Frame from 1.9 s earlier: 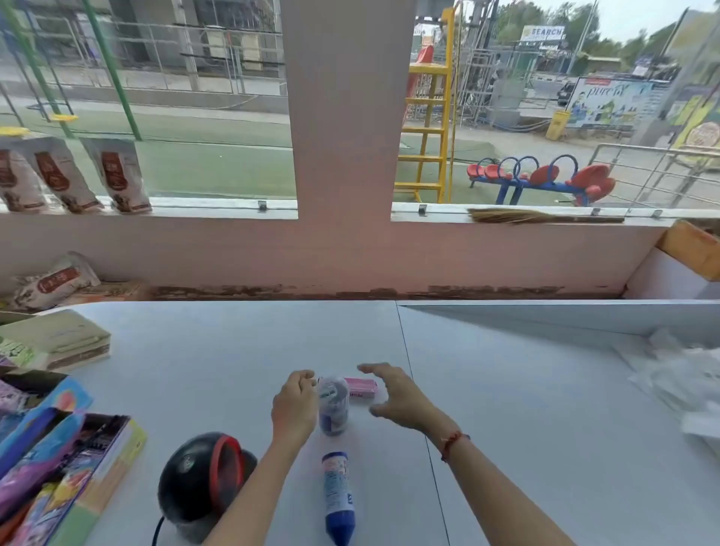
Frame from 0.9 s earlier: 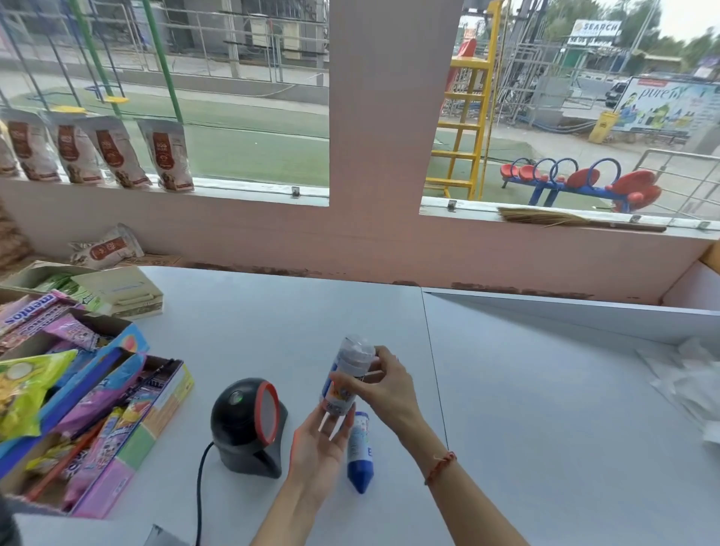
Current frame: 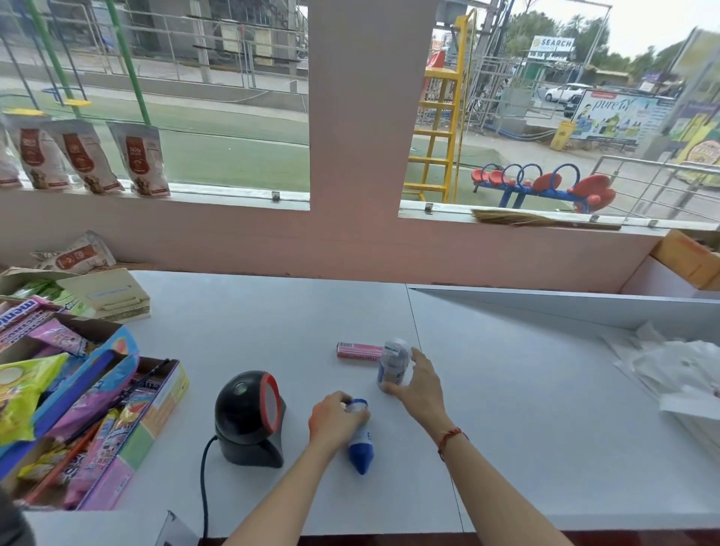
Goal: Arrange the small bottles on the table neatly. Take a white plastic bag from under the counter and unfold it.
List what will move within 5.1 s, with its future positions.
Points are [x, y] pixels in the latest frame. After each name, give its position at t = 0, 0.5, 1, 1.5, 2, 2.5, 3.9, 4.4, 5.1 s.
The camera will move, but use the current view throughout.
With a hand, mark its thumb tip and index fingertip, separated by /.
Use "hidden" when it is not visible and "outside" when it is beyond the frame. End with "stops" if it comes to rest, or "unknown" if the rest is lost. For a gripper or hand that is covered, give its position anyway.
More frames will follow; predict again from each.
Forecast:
white bottle with pointed blue cap: [359, 436] [364, 411] [334, 406] [393, 407] [415, 362] stops
slim pink box: [360, 351] [360, 351] [360, 351] [360, 351] [362, 351] [351, 367] [348, 383] stops
left hand: [365, 411]/[353, 400] [346, 419]/[343, 397] [329, 445]/[317, 412] [341, 419]/[336, 397] [334, 356]/[342, 328] [337, 382]/[332, 373] [336, 421]/[335, 409] outside outside
right hand: [381, 384]/[407, 354] [368, 424]/[376, 410] [339, 424]/[335, 386] [400, 414]/[387, 385] [417, 364]/[415, 340] [408, 394]/[405, 395] [366, 403]/[350, 405] outside outside

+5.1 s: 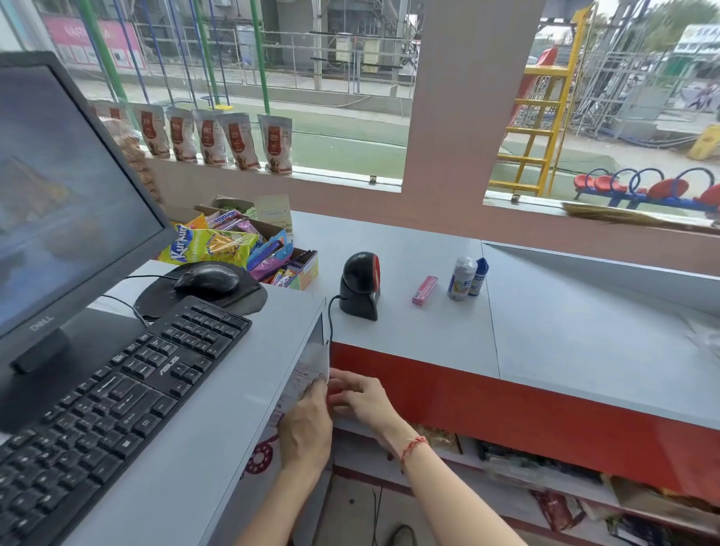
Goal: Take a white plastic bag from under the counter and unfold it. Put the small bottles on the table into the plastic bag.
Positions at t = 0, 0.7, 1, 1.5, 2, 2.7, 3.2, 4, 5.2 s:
small clear bottle with label: [461, 279] [461, 279] [461, 279] [461, 279] [461, 279] [461, 279] [463, 264] [451, 193] [457, 136]
slim pink box: [424, 290] [424, 290] [424, 290] [424, 290] [424, 290] [424, 290] [424, 290] [424, 290] [428, 247]
white plastic bag with red logo: [296, 391] [403, 267] [474, 230] [515, 165] [492, 178] [448, 223] [444, 233] [433, 216] [430, 227]
left hand: [320, 390]/[322, 372] [360, 198]/[378, 195] [399, 176]/[359, 147] [489, 134]/[486, 146] [486, 141]/[483, 144] [455, 185]/[448, 203] [429, 201]/[434, 211] [422, 196]/[424, 202] [407, 219]/[412, 230]
right hand: [342, 402]/[320, 376] [451, 300]/[434, 286] [489, 200]/[483, 206] [519, 147]/[517, 151] [516, 132]/[515, 147] [455, 219]/[458, 214] [471, 278]/[454, 263] [447, 223]/[453, 220] [437, 251]/[434, 243]

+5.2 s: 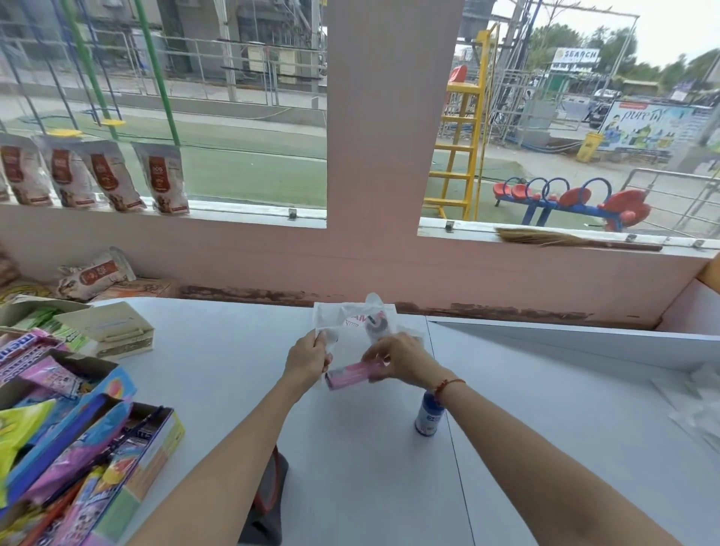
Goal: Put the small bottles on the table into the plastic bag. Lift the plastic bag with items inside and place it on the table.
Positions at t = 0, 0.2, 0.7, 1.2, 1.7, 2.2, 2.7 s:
white bottle with pointed blue cap: [430, 413] [430, 413] [430, 413] [387, 353] [373, 346] [397, 325] hidden
slim pink box: [356, 373] [364, 349] [366, 371] [366, 371] [366, 371] hidden hidden
white plastic bag with red logo: [356, 338] [363, 339] [355, 344] [367, 354] [358, 349] [381, 328] [378, 258]
left hand: [320, 331]/[331, 342] [325, 332]/[334, 344] [338, 340]/[347, 354] [339, 342]/[349, 355] [334, 321]/[347, 338] [338, 252]/[352, 271] [347, 143]/[337, 142]
right hand: [370, 380]/[365, 361] [377, 360]/[384, 347] [393, 396]/[400, 384] [400, 358]/[392, 340] [403, 330]/[393, 314] [422, 289]/[427, 296] [450, 180]/[457, 143]

